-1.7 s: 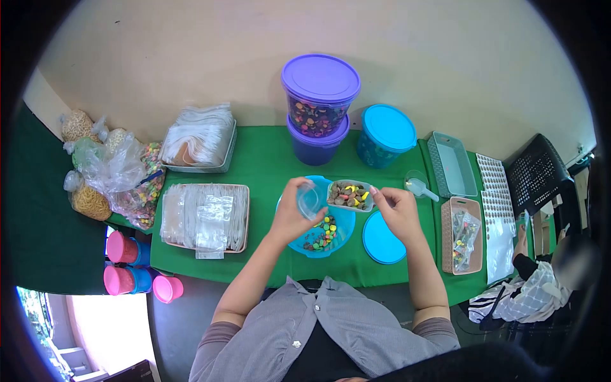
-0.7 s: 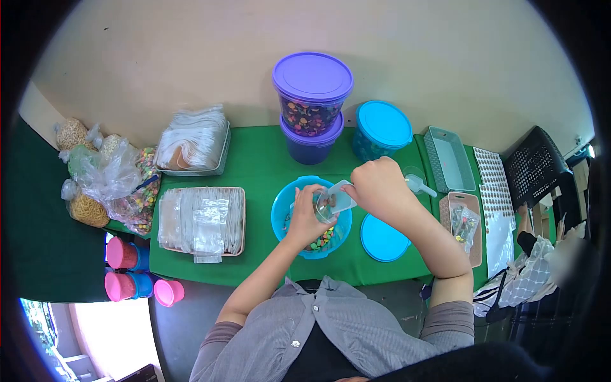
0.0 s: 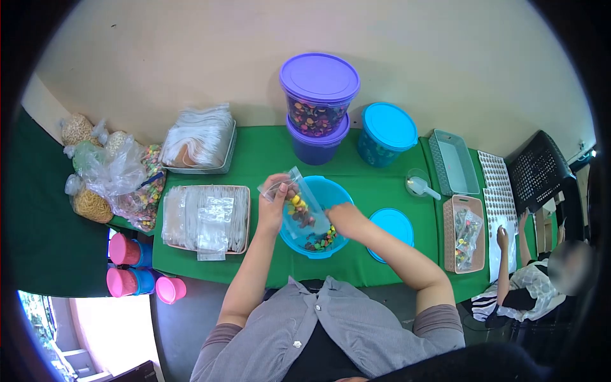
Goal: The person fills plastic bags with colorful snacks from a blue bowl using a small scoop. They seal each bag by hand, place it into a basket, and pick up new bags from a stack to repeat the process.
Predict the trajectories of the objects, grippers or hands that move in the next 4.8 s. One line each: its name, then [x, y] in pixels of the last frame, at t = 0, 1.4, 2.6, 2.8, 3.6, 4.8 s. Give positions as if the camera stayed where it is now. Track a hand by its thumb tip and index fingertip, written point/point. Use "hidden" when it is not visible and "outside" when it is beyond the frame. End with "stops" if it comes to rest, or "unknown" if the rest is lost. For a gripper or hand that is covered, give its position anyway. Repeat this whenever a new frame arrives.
clear zip bag: [296, 203] [314, 201] [322, 187] [320, 189] [321, 171] [252, 145]
left hand: [283, 185]/[287, 176] [312, 180]/[311, 181] [322, 199]/[320, 190] [320, 199]/[319, 195] [315, 202]/[313, 193] [203, 253]/[200, 248]
right hand: [338, 220]/[334, 217] [321, 181]/[318, 181] [341, 178]/[328, 173] [339, 181]/[330, 173] [329, 198]/[326, 195] [252, 151]/[251, 157]

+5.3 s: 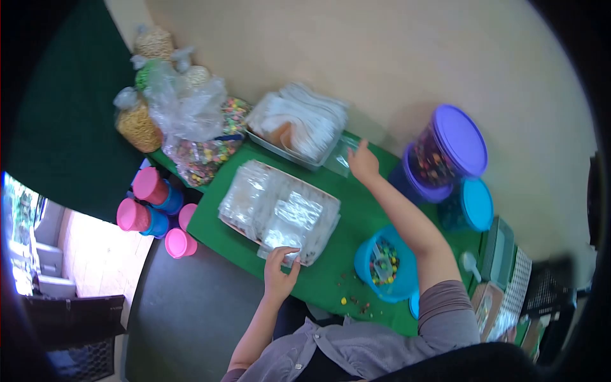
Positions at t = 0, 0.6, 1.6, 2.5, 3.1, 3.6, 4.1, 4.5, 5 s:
left hand: [299, 261]/[297, 252] [351, 288]/[349, 266] [358, 298]/[362, 289] [363, 293]/[368, 283] [342, 279]/[349, 266] [340, 279]/[346, 265] [341, 279]/[347, 265] [341, 279]/[349, 268] [357, 284]/[366, 274]
right hand: [350, 151]/[363, 145] [415, 302]/[420, 295] [362, 303]/[369, 291] [361, 294]/[369, 283] [353, 289]/[354, 275] [349, 306]/[348, 292] [346, 307]/[350, 304] [351, 296]/[358, 296] [394, 286]/[401, 295]

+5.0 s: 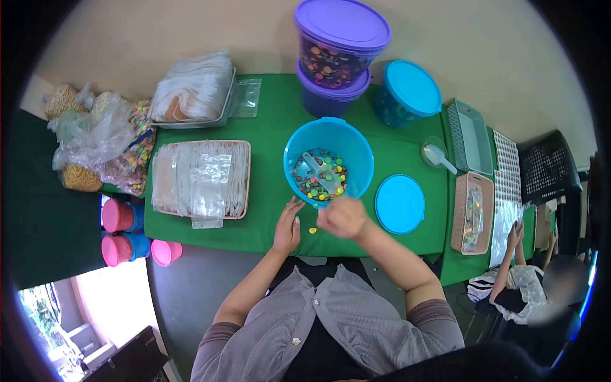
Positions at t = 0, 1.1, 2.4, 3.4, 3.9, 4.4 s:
blue plastic bowl: [328, 162] [328, 162] [328, 162] [328, 162] [327, 166] [322, 199]
clear zip bag: [210, 189] [210, 189] [210, 189] [252, 186] [266, 194] [303, 206]
left hand: [297, 219]/[302, 205] [305, 174]/[301, 152] [243, 193]/[231, 173] [214, 226]/[215, 197] [254, 195]/[245, 181] [309, 225]/[304, 199]
right hand: [316, 209]/[330, 216] [314, 234]/[323, 234] [347, 171]/[337, 154] [237, 207]/[238, 208] [320, 214]/[320, 197] [329, 227]/[323, 215]

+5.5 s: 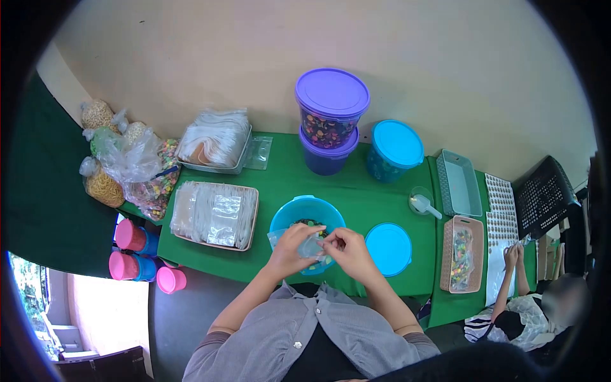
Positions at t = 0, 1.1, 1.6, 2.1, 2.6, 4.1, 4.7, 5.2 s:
translucent plastic scoop: hidden [313, 247] [318, 220] [322, 233] [306, 224] [340, 216] [332, 210] [345, 177]
blue plastic bowl: [307, 232] [307, 232] [316, 231] [324, 231] [319, 218] [314, 217] stops
clear zip bag: [302, 244] [261, 243] [287, 226] [302, 225] [276, 232] [306, 221] [307, 221] [305, 207]
left hand: [320, 256]/[319, 222] [278, 237]/[265, 225] [298, 231]/[287, 215] [314, 228]/[302, 214] [289, 217]/[275, 206] [328, 235]/[326, 207] [329, 230]/[324, 205] [317, 207]/[305, 180]
right hand: [324, 248]/[326, 238] [307, 232]/[305, 229] [320, 229]/[321, 224] [328, 236]/[329, 236] [308, 230]/[308, 234] [350, 213]/[357, 214] [334, 205]/[339, 197] [361, 168]/[356, 169]

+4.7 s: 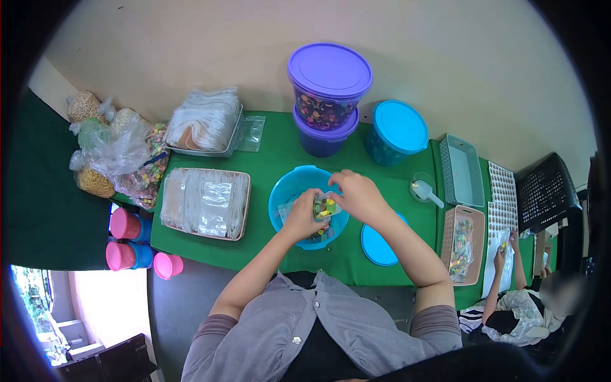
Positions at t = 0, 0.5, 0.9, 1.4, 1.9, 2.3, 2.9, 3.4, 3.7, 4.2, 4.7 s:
translucent plastic scoop: [328, 203] [344, 169] [315, 226] hidden hidden hidden hidden hidden hidden hidden hidden
clear zip bag: [302, 211] [299, 197] [280, 192] [308, 220] [308, 239] [312, 248] [314, 221] [305, 219] [305, 212] [304, 211] [297, 208]
left hand: [325, 221]/[319, 194] [312, 197]/[299, 168] [260, 175]/[267, 162] [301, 198]/[302, 194] [305, 209]/[309, 206] [307, 217]/[311, 213] [331, 239]/[319, 191] [281, 202]/[307, 188] [277, 189]/[296, 178] [302, 202]/[301, 188] [314, 220]/[295, 188]
right hand: [331, 197]/[336, 188] [362, 160]/[356, 160] [323, 218]/[317, 216] [312, 200]/[310, 197] [325, 210]/[318, 209] [326, 218]/[323, 215] [314, 231]/[321, 200] [346, 206]/[335, 207] [327, 229]/[327, 232] [327, 229]/[322, 223] [336, 223]/[329, 219]

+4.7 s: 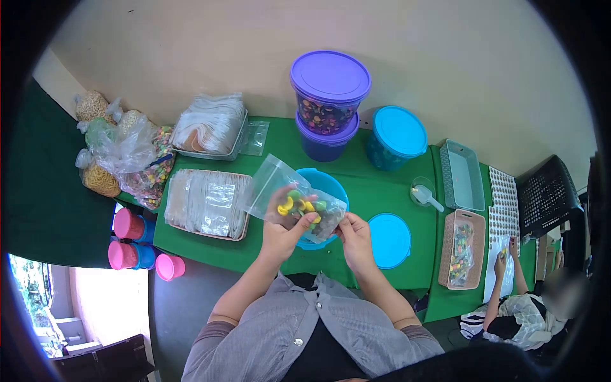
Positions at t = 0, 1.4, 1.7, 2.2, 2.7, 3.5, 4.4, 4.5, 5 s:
clear zip bag: [295, 201] [389, 225] [465, 235] [459, 256] stops
clear zip bag: [217, 207] [217, 207] [217, 207] [222, 207] [295, 195] [286, 220] [284, 238] [277, 237] [266, 219]
left hand: [312, 215]/[294, 185] [348, 217]/[352, 214] [270, 191]/[273, 183] [228, 224]/[218, 211] [260, 217]/[262, 202] [300, 241]/[298, 218] [289, 243]/[279, 225] [275, 241]/[266, 224] [277, 213]/[267, 200]
right hand: [334, 220]/[327, 217] [392, 242]/[389, 234] [467, 248]/[471, 241] [455, 210]/[463, 207] [299, 217]/[292, 215] [304, 239]/[305, 219] [290, 270]/[290, 220] [292, 266]/[287, 224] [309, 244]/[308, 234]

